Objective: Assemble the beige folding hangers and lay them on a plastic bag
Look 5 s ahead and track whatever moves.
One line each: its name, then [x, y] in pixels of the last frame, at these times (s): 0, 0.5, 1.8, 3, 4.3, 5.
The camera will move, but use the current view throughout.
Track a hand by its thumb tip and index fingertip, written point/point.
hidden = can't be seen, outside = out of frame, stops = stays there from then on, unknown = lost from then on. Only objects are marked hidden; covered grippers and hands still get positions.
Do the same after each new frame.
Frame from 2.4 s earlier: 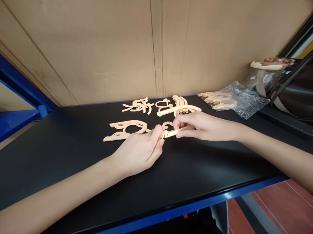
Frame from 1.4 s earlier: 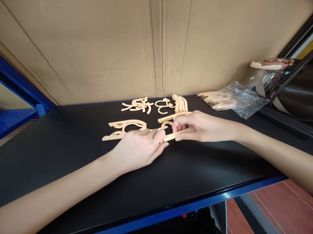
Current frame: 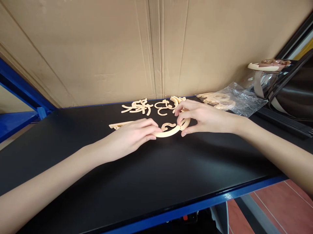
beige folding hanger: [174, 131] [165, 132] [157, 149] [164, 133] [165, 134] [168, 136]
beige hanger end piece: [167, 125] [167, 125] [168, 125] [177, 121] [177, 127] [179, 133]
left hand: [154, 135]/[162, 138] [144, 120]/[151, 121] [158, 140]/[167, 135] [165, 139]/[165, 143] [164, 140]/[165, 142] [164, 141]/[169, 141]
right hand: [182, 135]/[181, 128] [179, 134]/[183, 134] [176, 134]/[167, 125] [177, 125]/[183, 129] [175, 131]/[182, 132] [176, 138]/[183, 134]

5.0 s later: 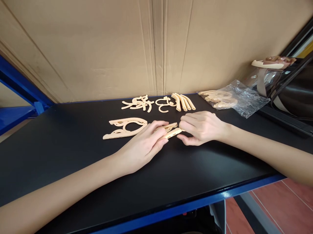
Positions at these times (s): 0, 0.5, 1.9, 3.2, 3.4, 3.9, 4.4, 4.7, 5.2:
beige folding hanger: [169, 133] [165, 140] [165, 138] [166, 130] [167, 135] [167, 135] [169, 134] [167, 137] [127, 124]
beige hanger end piece: [181, 130] [181, 113] [174, 123] hidden hidden hidden hidden hidden hidden
left hand: [165, 138]/[170, 138] [159, 134]/[172, 133] [162, 127]/[153, 111] [162, 140]/[163, 105] [160, 145]/[166, 118] [161, 146]/[165, 120] [161, 144]/[164, 122] [161, 145]/[167, 123] [124, 131]/[128, 115]
right hand: [177, 135]/[185, 131] [185, 106]/[180, 109] [179, 120]/[174, 114] [178, 129]/[175, 131] [178, 133]/[177, 135] [177, 134]/[173, 135] [177, 132]/[175, 133] [174, 134]/[174, 137] [174, 119]/[168, 120]

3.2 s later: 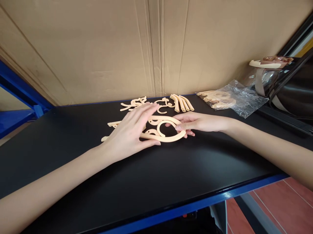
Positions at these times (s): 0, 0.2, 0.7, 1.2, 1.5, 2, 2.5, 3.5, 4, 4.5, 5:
beige folding hanger: [164, 131] [165, 136] [165, 137] [168, 135] [165, 139] [126, 126] [129, 126] [127, 125] [123, 126] stops
beige curved hanger arm: [184, 103] [184, 103] [184, 103] [184, 103] [184, 103] [184, 103] [184, 103] [184, 103] [189, 99] [198, 90] [176, 118]
beige curved hanger arm: [189, 103] [189, 103] [189, 103] [189, 103] [189, 103] [189, 103] [189, 103] [189, 103] [191, 98] [199, 87] [178, 114]
left hand: [160, 142]/[160, 107] [158, 147]/[163, 120] [159, 148]/[163, 121] [158, 146]/[162, 124] [159, 147]/[165, 124] [122, 133]/[126, 118] [127, 137]/[133, 118] [127, 133]/[130, 109] [129, 107]/[137, 102] [135, 106]/[141, 105] [134, 107]/[137, 99]
right hand: [175, 131]/[173, 133] [175, 135]/[174, 137] [174, 136]/[170, 136] [175, 134]/[173, 135] [171, 135]/[172, 138] [172, 121]/[166, 121] [171, 123]/[166, 123] [188, 105]/[186, 107] [192, 105]/[194, 103] [202, 97]/[201, 92] [187, 121]/[186, 118]

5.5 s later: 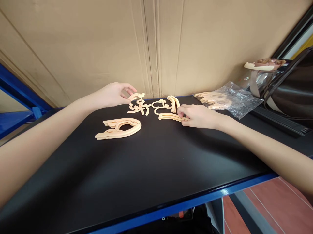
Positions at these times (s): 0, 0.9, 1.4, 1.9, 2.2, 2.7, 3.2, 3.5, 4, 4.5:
beige curved hanger arm: [173, 118] [173, 120] [175, 121] [175, 121] [176, 120] [179, 124] [148, 144] [154, 135] [159, 134] [160, 139]
beige hanger hook: [159, 110] [159, 110] [161, 106] [173, 117] [178, 101] [180, 94] [174, 101] [167, 108] [165, 113] [163, 119]
beige hanger end piece: [135, 96] [146, 138] stops
beige hanger end piece: [135, 99] [147, 142] stops
left hand: [135, 104]/[137, 95] [159, 110]/[152, 116] [159, 108]/[155, 111] [162, 116]/[160, 115] [161, 117]/[157, 121] [163, 117]/[162, 121] [160, 116]/[166, 120] [161, 126]/[161, 140] [161, 135]/[155, 146] [161, 142]/[155, 151]
right hand: [185, 122]/[185, 119] [182, 123]/[185, 120] [180, 108]/[182, 108] [173, 120]/[176, 123] [177, 106]/[185, 109] [179, 99]/[192, 102] [173, 107]/[176, 113] [168, 116]/[166, 118] [165, 122]/[165, 122] [163, 129]/[164, 126]

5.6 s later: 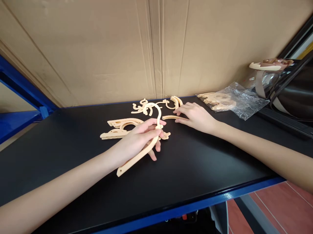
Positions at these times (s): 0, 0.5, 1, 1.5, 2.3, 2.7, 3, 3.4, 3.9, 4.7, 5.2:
beige curved hanger arm: [140, 155] [135, 150] [142, 143] [149, 139] [174, 144] [182, 136] [182, 137] [180, 137] [177, 133] [178, 133] [174, 139]
beige curved hanger arm: [175, 118] [170, 126] [174, 128] [170, 133] [176, 110] [176, 119] [175, 122] [175, 120] [176, 111] [175, 113] [168, 124]
beige hanger hook: [157, 110] [151, 110] [160, 112] [161, 110] [174, 118] [179, 125] [181, 127] hidden hidden hidden hidden
beige hanger end piece: [163, 135] [163, 135] [163, 135] [163, 135] [163, 135] [163, 135] [160, 134] [157, 134] [158, 136] [157, 136] [160, 143]
left hand: [164, 130]/[168, 125] [158, 122]/[161, 126] [160, 124]/[169, 129] [162, 127]/[166, 135] [169, 146]/[167, 142] [161, 138]/[162, 135] [157, 137]/[161, 135] [151, 131]/[157, 132] [165, 139]/[149, 146] [165, 138]/[149, 145] [167, 146]/[153, 142]
right hand: [176, 118]/[176, 117] [170, 130]/[179, 133] [170, 136]/[179, 134] [169, 136]/[184, 140] [177, 122]/[167, 102] [179, 122]/[176, 122] [177, 130]/[179, 127] [181, 141]/[183, 142] [173, 138]/[177, 138] [171, 140]/[174, 138] [172, 145]/[174, 143]

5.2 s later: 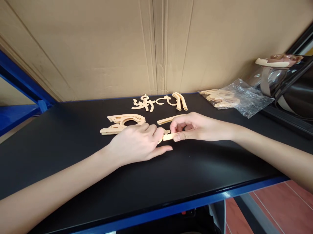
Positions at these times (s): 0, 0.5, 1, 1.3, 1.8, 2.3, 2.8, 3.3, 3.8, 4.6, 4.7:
beige curved hanger arm: [176, 135] [172, 118] [171, 128] [169, 132] [151, 147] [149, 150] [162, 132] [163, 123] [164, 116] [164, 119] [164, 120]
beige curved hanger arm: [170, 120] [202, 111] [190, 111] [187, 113] [165, 144] [170, 159] [164, 149] [167, 133] [163, 127] [166, 130] [166, 130]
beige hanger hook: hidden [172, 111] [171, 122] [170, 119] [161, 137] [166, 148] [160, 143] hidden hidden hidden hidden
beige hanger end piece: [161, 139] [149, 118] [153, 120] [155, 122] [159, 124] [164, 136] hidden hidden hidden hidden hidden
beige hanger end piece: [165, 131] [165, 131] [165, 131] [165, 131] [174, 127] [183, 123] [187, 125] [179, 117] [178, 118] [179, 125] [180, 125]
left hand: [168, 142]/[153, 138] [148, 116]/[159, 120] [168, 132]/[169, 123] [158, 137]/[168, 137] [157, 129]/[157, 143] [161, 133]/[166, 141] [165, 141]/[174, 141] [165, 135]/[160, 141] [164, 129]/[165, 132] [164, 135]/[169, 133] [164, 135]/[170, 133]
right hand: [173, 141]/[176, 139] [191, 123]/[200, 121] [182, 117]/[181, 120] [186, 113]/[179, 115] [173, 134]/[166, 125] [185, 132]/[179, 127] [189, 129]/[190, 130] [180, 121]/[183, 128] [172, 127]/[184, 130] [174, 130]/[185, 130] [174, 130]/[185, 130]

